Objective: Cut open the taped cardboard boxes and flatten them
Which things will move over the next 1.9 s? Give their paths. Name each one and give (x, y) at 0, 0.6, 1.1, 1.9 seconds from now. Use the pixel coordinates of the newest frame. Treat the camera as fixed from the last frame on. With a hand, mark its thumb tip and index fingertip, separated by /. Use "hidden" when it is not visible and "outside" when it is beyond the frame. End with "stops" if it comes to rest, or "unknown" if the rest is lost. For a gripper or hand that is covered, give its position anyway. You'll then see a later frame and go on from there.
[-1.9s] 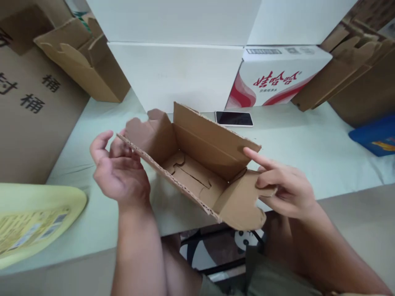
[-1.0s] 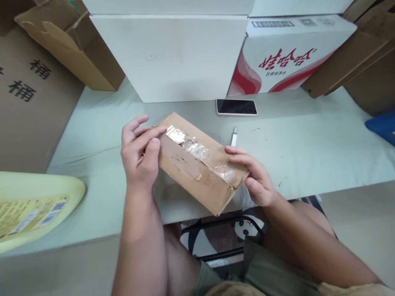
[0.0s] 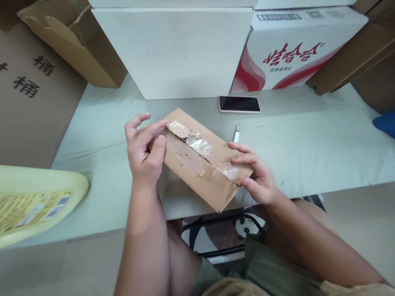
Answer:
small brown taped cardboard box: (202, 160) (203, 158) (204, 158) (200, 131)
left hand: (163, 134)/(166, 124) (170, 140)/(183, 136) (167, 141)/(183, 139) (157, 132)/(175, 147)
right hand: (236, 184)/(228, 165) (234, 183)/(228, 166) (236, 184)/(233, 149) (235, 191)/(232, 145)

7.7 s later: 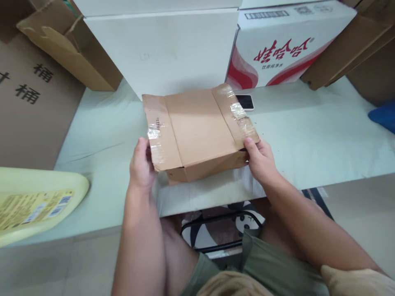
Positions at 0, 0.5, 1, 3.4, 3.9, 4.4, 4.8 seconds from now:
small brown taped cardboard box: (197, 133) (199, 149) (185, 146) (355, 37) (354, 35) (353, 38) (352, 43)
right hand: (245, 136)/(236, 140) (250, 139)/(239, 143) (244, 137)/(242, 135) (326, 79)/(341, 59) (329, 63)/(343, 48) unknown

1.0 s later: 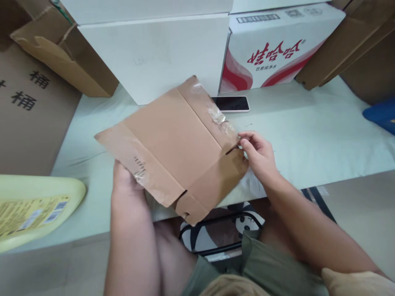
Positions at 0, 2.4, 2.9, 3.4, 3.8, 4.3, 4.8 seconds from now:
small brown taped cardboard box: (179, 150) (345, 38) (344, 36) (342, 40) (340, 45) stops
brown cardboard box with torn seam: (69, 58) (69, 58) (69, 58) (69, 58) (69, 58) (69, 58) outside
left hand: (132, 138)/(136, 132) (143, 127)/(155, 134) (139, 127)/(150, 134) (139, 126)/(150, 134) (127, 127)/(141, 136) (103, 161)/(95, 163) (80, 163)/(79, 167)
right hand: (239, 138)/(237, 137) (320, 79)/(333, 60) (322, 64)/(336, 49) unknown

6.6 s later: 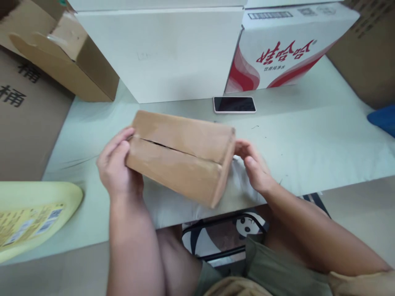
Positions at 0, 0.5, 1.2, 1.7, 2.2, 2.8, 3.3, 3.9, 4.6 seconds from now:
brown cardboard box with torn seam: (180, 158) (212, 142) (204, 175) (209, 174) (210, 173) (213, 173) (212, 174) (211, 172) (208, 173)
white utility knife: (225, 139) (225, 139) (225, 139) (225, 139) (228, 140) (246, 126) (229, 164) (221, 168) (221, 168)
left hand: (131, 142)/(131, 132) (158, 141)/(180, 169) (155, 140)/(156, 123) (176, 151)/(177, 134) (176, 150)/(175, 135) (178, 149)/(177, 135) stops
right hand: (246, 158)/(230, 142) (250, 171)/(248, 125) (239, 186)/(219, 160) (239, 186)/(220, 160) (234, 152)/(232, 138) (249, 131)/(243, 120) (225, 172)/(213, 163) (219, 177)/(207, 167) (225, 180)/(212, 170)

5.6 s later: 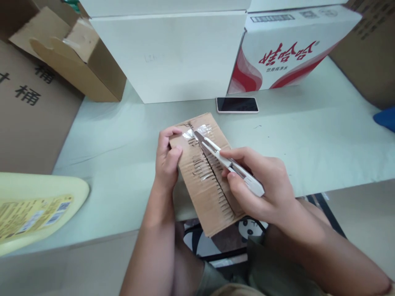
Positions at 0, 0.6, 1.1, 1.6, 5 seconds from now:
brown cardboard box with torn seam: (207, 174) (206, 174) (211, 173) (203, 175) (191, 137)
white utility knife: (230, 163) (224, 163) (260, 170) (232, 131) hidden
left hand: (181, 146)/(181, 134) (180, 148)/(179, 132) (178, 144)/(177, 133) (171, 143)/(164, 127) (130, 139)/(134, 137)
right hand: (229, 172)/(219, 162) (222, 170)/(210, 159) (258, 177)/(248, 166) (224, 183)/(229, 149) (222, 157)/(231, 139)

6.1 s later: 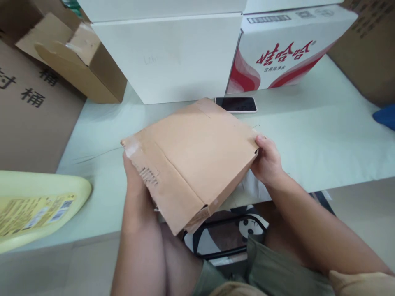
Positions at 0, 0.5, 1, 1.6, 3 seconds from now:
brown cardboard box with torn seam: (191, 163) (176, 143) (206, 185) (179, 109) (349, 42)
right hand: (253, 135)/(242, 138) (251, 130)/(246, 131) (235, 139)/(232, 141) (247, 140)/(235, 146) (321, 77)/(329, 77)

